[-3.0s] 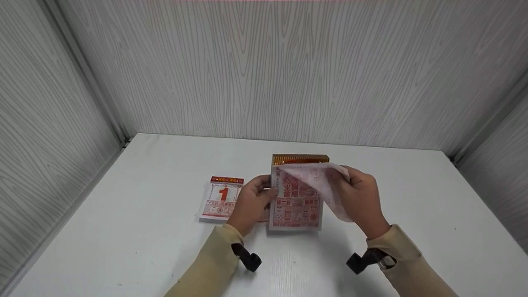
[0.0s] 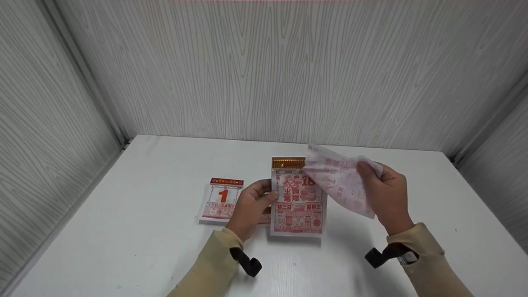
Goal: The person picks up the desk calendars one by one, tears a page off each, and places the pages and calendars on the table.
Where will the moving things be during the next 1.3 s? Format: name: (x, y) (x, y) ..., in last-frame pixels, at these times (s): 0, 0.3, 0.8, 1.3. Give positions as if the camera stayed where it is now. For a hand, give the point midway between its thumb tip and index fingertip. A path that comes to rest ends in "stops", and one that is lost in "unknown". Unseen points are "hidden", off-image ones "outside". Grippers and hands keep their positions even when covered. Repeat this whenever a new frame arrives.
thin red-printed calendar page numbered 17: (342, 179) (348, 177) (358, 173) (366, 167)
right hand: (352, 162) (360, 160) (372, 157) (380, 151)

